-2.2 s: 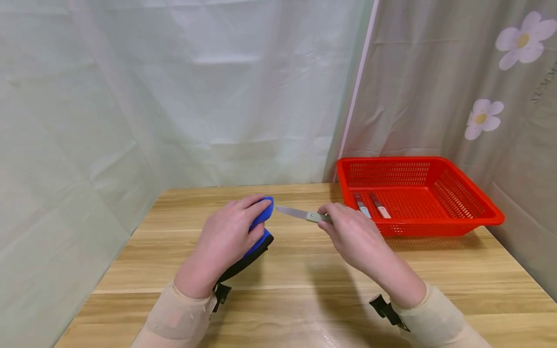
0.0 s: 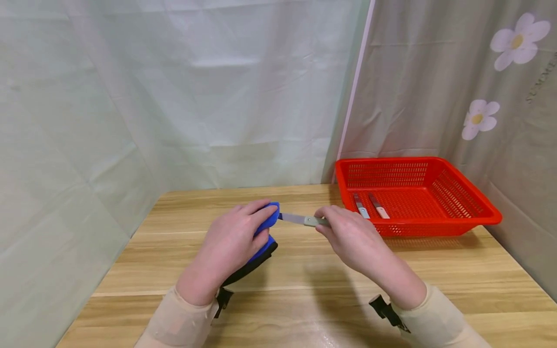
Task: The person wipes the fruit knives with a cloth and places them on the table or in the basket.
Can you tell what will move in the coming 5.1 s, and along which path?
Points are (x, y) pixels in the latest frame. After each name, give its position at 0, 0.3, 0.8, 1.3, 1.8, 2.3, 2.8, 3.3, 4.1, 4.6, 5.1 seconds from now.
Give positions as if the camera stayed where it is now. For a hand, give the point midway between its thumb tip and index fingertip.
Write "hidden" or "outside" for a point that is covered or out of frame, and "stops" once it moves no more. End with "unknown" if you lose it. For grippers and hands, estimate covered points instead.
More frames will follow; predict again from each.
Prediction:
blue cloth with black edge: (264, 240) (259, 238) (259, 236) (264, 237) (271, 240) (283, 249) (283, 251) (275, 245) (262, 238) (266, 238) (287, 249)
left hand: (263, 219) (258, 216) (256, 214) (262, 214) (271, 220) (284, 231) (284, 233) (275, 226) (260, 215) (266, 217) (287, 231)

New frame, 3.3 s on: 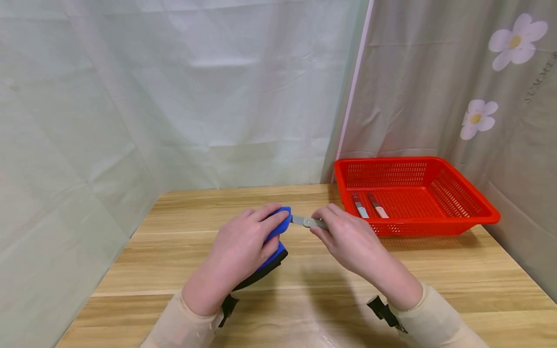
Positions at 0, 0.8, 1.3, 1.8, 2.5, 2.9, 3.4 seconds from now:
blue cloth with black edge: (274, 245) (261, 238) (265, 238) (286, 249) (273, 241) (266, 237) hidden
left hand: (274, 226) (259, 215) (265, 217) (287, 231) (273, 222) (265, 216) unknown

